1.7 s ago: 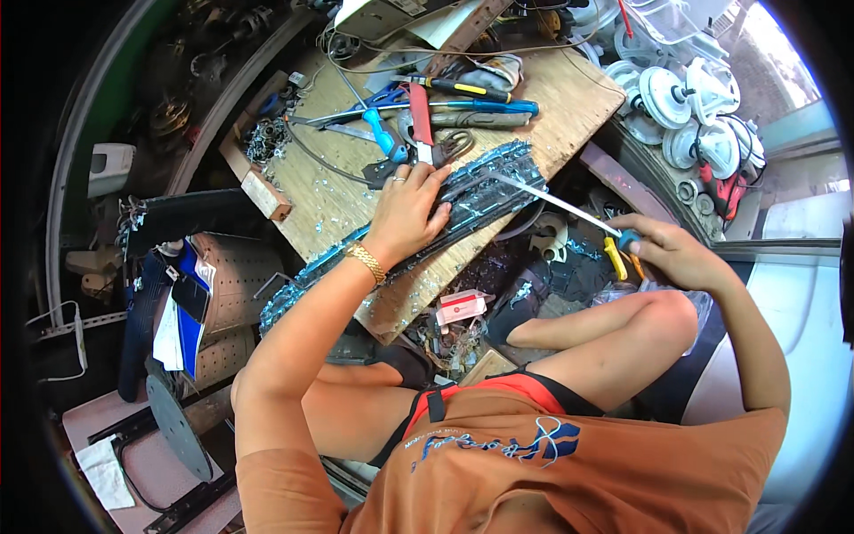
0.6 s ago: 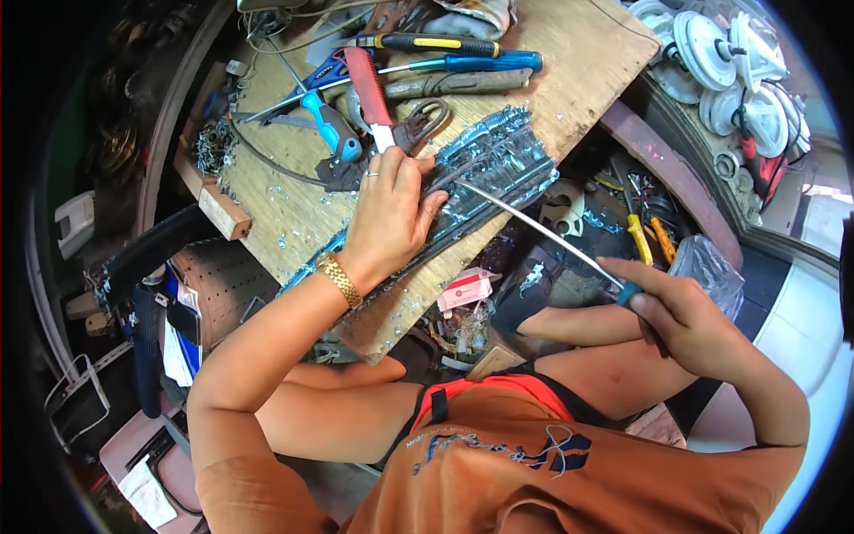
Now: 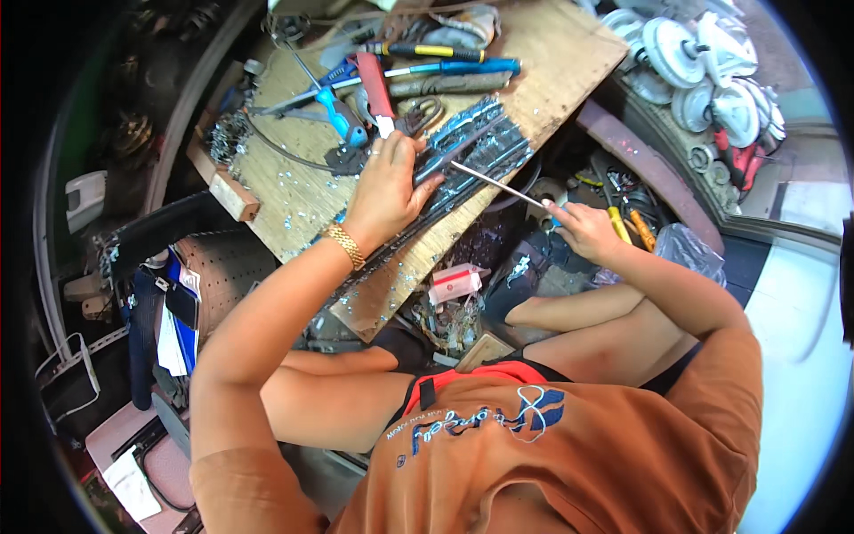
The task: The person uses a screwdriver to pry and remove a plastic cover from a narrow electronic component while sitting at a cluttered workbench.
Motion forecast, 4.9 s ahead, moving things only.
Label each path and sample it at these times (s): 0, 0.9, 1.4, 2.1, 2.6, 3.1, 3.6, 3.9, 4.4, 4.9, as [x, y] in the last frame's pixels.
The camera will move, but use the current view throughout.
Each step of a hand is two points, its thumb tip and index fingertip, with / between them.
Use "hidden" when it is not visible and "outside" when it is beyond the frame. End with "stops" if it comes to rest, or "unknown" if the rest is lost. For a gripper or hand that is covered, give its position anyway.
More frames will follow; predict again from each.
long blue-black finned coil strip: [394, 220] [367, 212] [353, 233] [357, 231] [341, 237] [343, 244] [357, 227] [362, 233] [365, 231] [368, 228]
long screwdriver with blue and black handle: [520, 195] [510, 188] [598, 212] [500, 89] [473, 85] [473, 85] [489, 78] [577, 221] [545, 260] [519, 227]
thin copper tube: [424, 174] [430, 160] [417, 173] [452, 172] [446, 176] [452, 193] [458, 166] [458, 173] [457, 175] [449, 176]
left hand: [436, 177]/[419, 145] [452, 168]/[426, 162] [452, 170]/[433, 169] [488, 168]/[464, 165] [475, 204]/[445, 147] [478, 225]/[457, 169] [465, 176]/[462, 159] [460, 183]/[458, 161] [462, 186]/[456, 154] [465, 189]/[455, 155]
right hand: [556, 232]/[541, 203] [539, 233]/[543, 212] [645, 249]/[646, 220] [487, 111]/[494, 85] [456, 190]/[459, 167] [458, 192]/[462, 176] [535, 104]/[540, 79] [591, 264]/[591, 256] [560, 315]/[573, 297] [521, 273]/[537, 258]

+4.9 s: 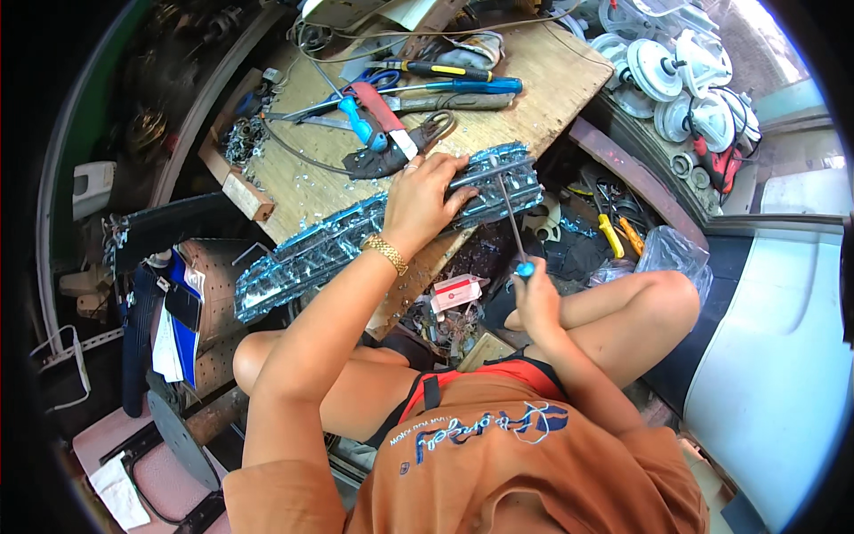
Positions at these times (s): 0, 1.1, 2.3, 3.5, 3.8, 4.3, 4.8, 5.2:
long blue-black finned coil strip: [380, 230] [367, 244] [358, 250] [361, 256] stops
long screwdriver with blue and black handle: [516, 234] [471, 249] [438, 242] [413, 290] [407, 278] [409, 275] [402, 273] [379, 273]
thin copper tube: [456, 183] [374, 229] [361, 238] [362, 244] stops
left hand: [470, 195]/[461, 165] [366, 274]/[333, 219] [366, 278]/[344, 221] [378, 279]/[361, 214] stops
right hand: [518, 279]/[533, 263] [569, 266]/[529, 236] [528, 254]/[502, 237] [495, 318]/[465, 292] [481, 310]/[465, 284] [487, 306]/[470, 282] [478, 308]/[459, 281] [442, 299]/[425, 276]

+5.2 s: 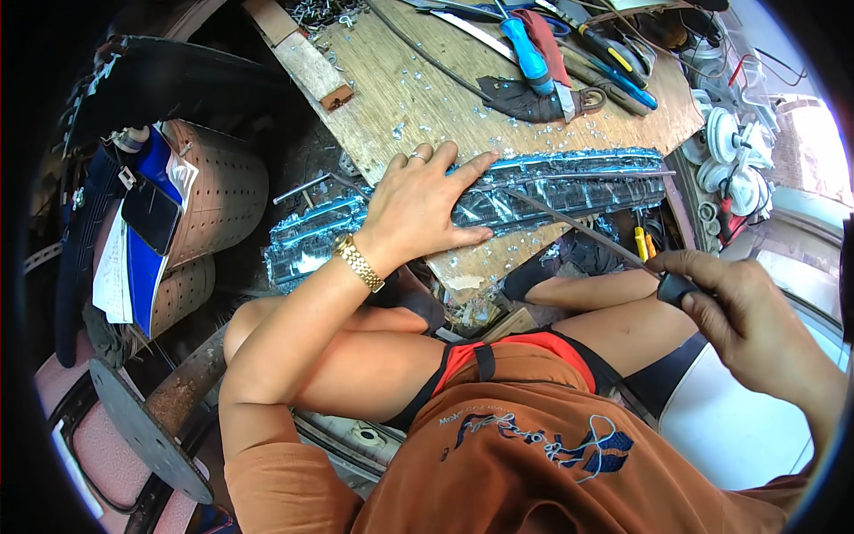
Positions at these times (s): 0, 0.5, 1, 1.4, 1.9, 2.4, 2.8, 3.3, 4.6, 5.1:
long blue-black finned coil strip: [467, 199] [481, 197] [492, 197] [490, 194] [493, 192] [506, 194] [509, 191] [509, 182] [500, 175] [502, 184]
long screwdriver with blue and black handle: [624, 254] [578, 260] [526, 252] [577, 279] [579, 281] [545, 267] [537, 246] [534, 229] [617, 259] [639, 250]
thin copper tube: [475, 188] [488, 188] [495, 189] [493, 184] [498, 179] [506, 189] [512, 183] [517, 174] stops
left hand: [484, 234]/[497, 152] [489, 236]/[500, 150] [481, 245]/[493, 153] [483, 236]/[499, 147] [485, 232]/[501, 152] [479, 245]/[512, 154] [484, 243]/[512, 149] [494, 224]/[516, 145] [528, 195]/[509, 136] [506, 181]/[511, 141]
right hand: [689, 303]/[662, 272] [622, 318]/[606, 287] [565, 302]/[566, 275] [628, 332]/[621, 305] [626, 332]/[615, 308] [583, 313]/[589, 292] [564, 277]/[575, 256] [561, 269]/[569, 257] [644, 308]/[642, 286] [678, 288]/[667, 283]

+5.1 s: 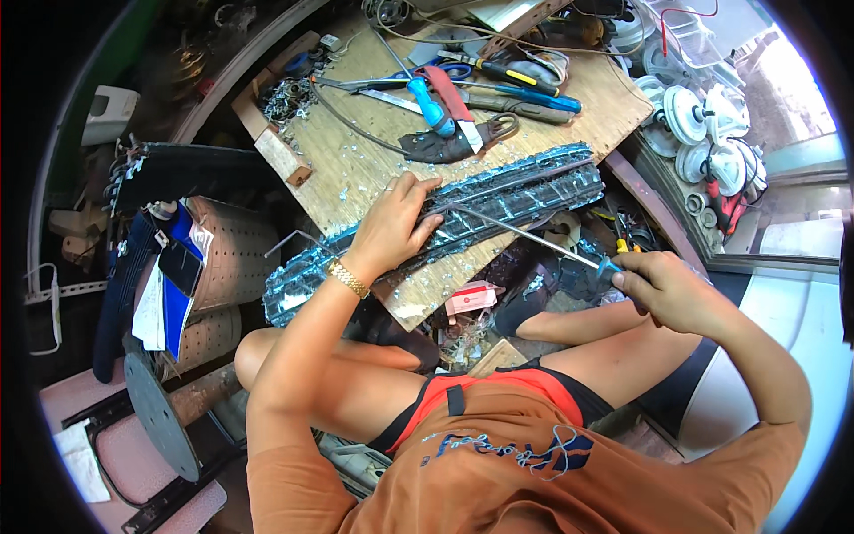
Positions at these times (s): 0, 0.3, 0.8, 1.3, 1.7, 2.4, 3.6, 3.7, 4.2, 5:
long blue-black finned coil strip: [434, 223] [428, 230] [429, 232] [437, 229] [430, 225] [431, 226] [394, 237] [387, 240] [393, 236] [401, 237]
long screwdriver with blue and black handle: [567, 252] [577, 240] [581, 247] [575, 272] [553, 280] [523, 268] [489, 270] [473, 274] [480, 272] [482, 197]
thin copper tube: [443, 207] [442, 216] [442, 217] [449, 218] [440, 212] [442, 209] [415, 194] [410, 194] [420, 189] [406, 185]
left hand: [437, 220]/[435, 184] [443, 225]/[439, 189] [444, 227]/[437, 191] [448, 231]/[444, 195] [440, 223]/[433, 192] [445, 228]/[436, 194] [382, 267]/[351, 214] [381, 266]/[347, 213] [393, 273]/[368, 211] [361, 248]/[355, 223]
right hand: [617, 279]/[613, 279] [628, 249]/[633, 269] [630, 247]/[637, 273] [617, 295]/[618, 290] [603, 309]/[601, 319] [557, 306]/[564, 292] [551, 317]/[525, 280] [531, 317]/[505, 282] [531, 320]/[504, 290] [505, 251]/[509, 210]

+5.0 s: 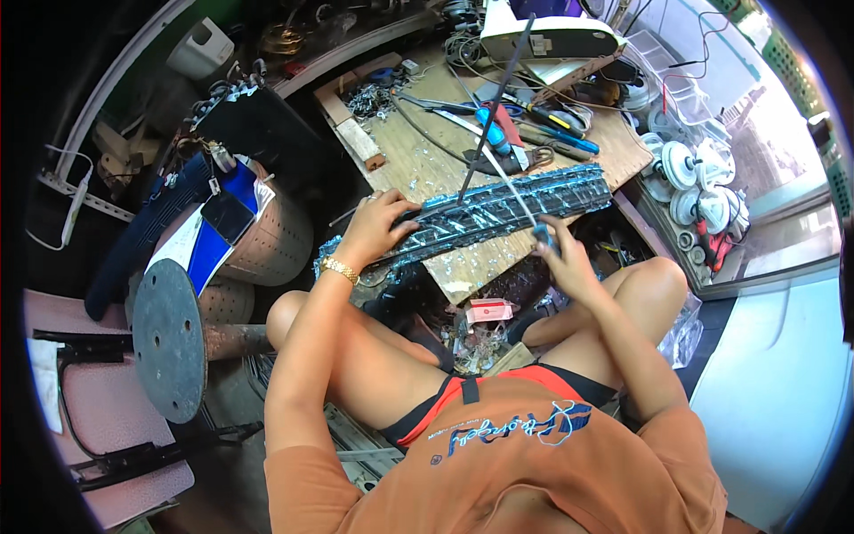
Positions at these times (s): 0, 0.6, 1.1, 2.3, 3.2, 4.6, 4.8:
long screwdriver with blue and black handle: [523, 204] [526, 183] stops
thin copper tube: [466, 184] [449, 112] [470, 197] [485, 261] [490, 257] [274, 368] hidden
left hand: [417, 230]/[416, 209] [413, 145]/[417, 120] [418, 187]/[457, 175] [460, 262]/[436, 251] [518, 267]/[500, 235] [287, 373]/[282, 375] [353, 433]/[343, 412]
right hand: [537, 249]/[542, 218] [490, 125]/[498, 111] [502, 216]/[510, 169] [527, 279]/[534, 273] [523, 228]/[483, 241] [552, 259]/[550, 250] [570, 240]/[567, 233]

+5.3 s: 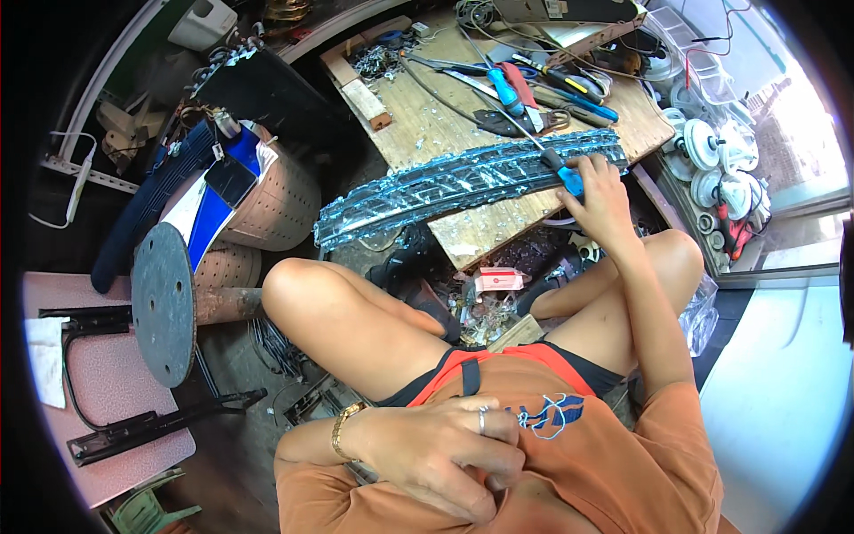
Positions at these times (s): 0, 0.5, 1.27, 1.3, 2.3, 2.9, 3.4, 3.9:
long blue-black finned coil strip: [464, 182] [464, 182] [464, 182] [464, 182] [467, 182] [426, 161] [445, 170] [449, 174]
long screwdriver with blue and black handle: [538, 144] [567, 139] [539, 65] [534, 67] [536, 73] [536, 73] [536, 73] [510, 55]
left hand: [474, 523]/[491, 526] outside [651, 488]/[603, 434] [647, 481]/[602, 427] [328, 183]/[330, 203] [285, 122]/[276, 137] [327, 132]/[318, 123] [440, 182]/[453, 152]
right hand: [565, 193]/[573, 167] [587, 180]/[596, 154] [581, 91]/[583, 69] [579, 91]/[581, 68] [575, 191]/[564, 137] [555, 189]/[552, 143] [507, 185]/[516, 148] [518, 92]/[496, 82]

